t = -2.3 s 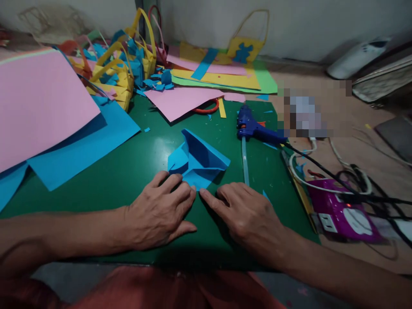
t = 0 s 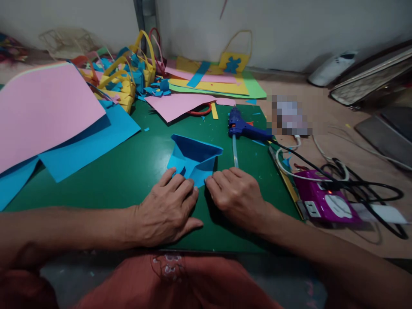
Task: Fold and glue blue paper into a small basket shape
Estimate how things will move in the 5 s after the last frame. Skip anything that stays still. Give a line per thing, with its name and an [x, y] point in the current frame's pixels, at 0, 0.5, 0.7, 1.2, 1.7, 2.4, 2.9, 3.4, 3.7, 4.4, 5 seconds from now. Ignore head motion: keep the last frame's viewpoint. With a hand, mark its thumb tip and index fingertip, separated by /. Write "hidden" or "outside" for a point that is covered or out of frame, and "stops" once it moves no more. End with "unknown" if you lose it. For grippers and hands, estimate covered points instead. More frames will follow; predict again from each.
left hand: [203, 222]/[197, 193] [202, 225]/[197, 194] [203, 225]/[195, 199] [203, 223]/[194, 196] [199, 225]/[198, 195] [177, 203]/[178, 181] [176, 202]/[179, 181] [182, 201]/[182, 174] [181, 198]/[178, 178] [185, 192]/[177, 184] [183, 188]/[176, 188]
right hand: [210, 184]/[211, 193] [214, 179]/[216, 187] [208, 182]/[209, 186] [201, 181]/[206, 187] [217, 192]/[201, 184] [222, 190]/[202, 184] [224, 191]/[204, 182] [212, 192]/[197, 182] [218, 189]/[207, 182] [212, 190]/[205, 188] [211, 192]/[202, 189]

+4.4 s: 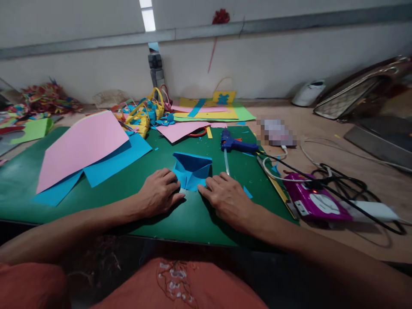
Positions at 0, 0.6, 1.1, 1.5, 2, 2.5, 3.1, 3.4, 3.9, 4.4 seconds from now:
folded blue paper basket: [191, 172] [192, 171] [194, 169] [197, 160] [203, 153] [207, 154] [203, 162] [201, 161] [198, 165] [198, 165]
left hand: [185, 195]/[179, 190] [182, 189]/[178, 192] [195, 184]/[187, 177] [195, 179]/[196, 178] [204, 160]/[196, 163] [202, 165]/[192, 167] [202, 159]/[183, 169] [201, 158]/[189, 167] [199, 159]/[195, 161] [201, 161]/[198, 161]
right hand: [208, 193]/[203, 194] [207, 195]/[200, 194] [220, 170]/[208, 166] [204, 170]/[198, 173] [206, 148]/[205, 156] [213, 142]/[225, 155] [209, 148]/[207, 154] [214, 141]/[211, 130] [209, 157]/[205, 153] [209, 162]/[203, 152]

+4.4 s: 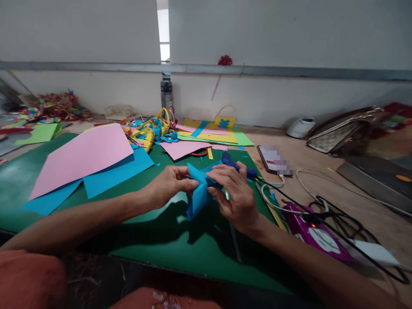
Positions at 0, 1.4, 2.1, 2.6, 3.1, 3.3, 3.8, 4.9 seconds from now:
folded blue paper basket: [199, 188] [199, 181] [197, 180] [200, 176] [201, 178] [201, 177] stops
left hand: [202, 184]/[199, 183] [201, 185]/[198, 180] [197, 180]/[193, 172] [196, 182]/[193, 170] [198, 182]/[202, 181] [199, 184]/[202, 184] [202, 186]/[203, 192] [203, 186]/[204, 187]
right hand: [210, 185]/[204, 175] [206, 187]/[207, 182] [207, 183]/[207, 185] [207, 184]/[208, 188] [207, 184]/[208, 189] [208, 184]/[208, 189] [205, 187]/[207, 191] [210, 185]/[210, 191]

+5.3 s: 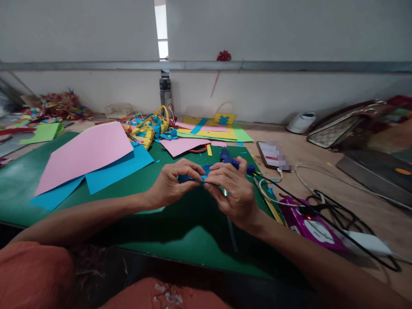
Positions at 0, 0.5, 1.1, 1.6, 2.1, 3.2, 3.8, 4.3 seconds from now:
folded blue paper basket: [201, 174] [205, 175] [195, 174] [198, 175] [200, 174] [176, 165] stops
blue hot glue gun: [229, 160] [229, 160] [229, 160] [229, 160] [229, 160] [231, 150] [231, 168] [226, 174]
left hand: [203, 181]/[203, 182] [203, 186]/[203, 189] [197, 177]/[198, 169] [200, 184]/[196, 182] [198, 183]/[196, 185] [174, 173]/[171, 176] [170, 169]/[170, 173] [170, 172]/[171, 176]
right hand: [206, 180]/[206, 185] [202, 186]/[206, 191] [210, 177]/[211, 183] [209, 178]/[209, 184] [209, 179]/[208, 184] [239, 161]/[232, 147] [215, 182]/[212, 172] unknown

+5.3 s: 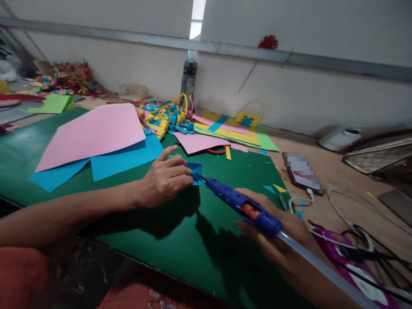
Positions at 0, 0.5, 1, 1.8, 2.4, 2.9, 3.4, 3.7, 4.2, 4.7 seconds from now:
folded blue paper basket: [192, 173] [191, 171] [191, 169] [193, 175] [204, 188] [211, 199] [211, 198] [212, 199] [210, 194] [210, 196]
blue hot glue gun: [246, 208] [244, 211] [244, 206] [244, 179] [257, 190] stops
left hand: [190, 179]/[191, 183] [189, 177]/[190, 182] [188, 178]/[189, 182] [192, 181]/[189, 184] [200, 197]/[194, 200] [204, 208]/[199, 212] [204, 210]/[198, 218] [207, 216]/[205, 219] [206, 209]/[205, 214] [200, 212]/[201, 218]
right hand: [239, 216]/[230, 191] [246, 222]/[231, 192] [248, 217]/[236, 187] [267, 190]/[254, 167] [213, 204]/[213, 196] [210, 210]/[211, 212] [211, 214]/[213, 221] [214, 213]/[214, 220] [207, 215]/[208, 203] [223, 211]/[216, 215]

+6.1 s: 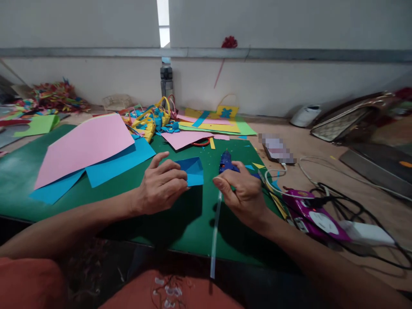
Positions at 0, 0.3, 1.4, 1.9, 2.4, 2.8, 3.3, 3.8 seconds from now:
folded blue paper basket: [189, 172] [190, 175] [195, 170] [195, 174] [194, 174] [187, 169] [187, 168] [184, 163]
left hand: [187, 184]/[184, 187] [188, 187]/[186, 190] [189, 190]/[189, 190] [189, 183]/[190, 187] [186, 190]/[189, 191] [183, 191]/[183, 194] [186, 197]/[186, 197] [183, 182]/[182, 185]
right hand: [212, 177]/[215, 185] [200, 189]/[197, 185] [210, 184]/[207, 188] [203, 187]/[202, 190] [208, 192]/[204, 195] [220, 188]/[214, 194] [200, 188]/[202, 207] [211, 178]/[202, 168]

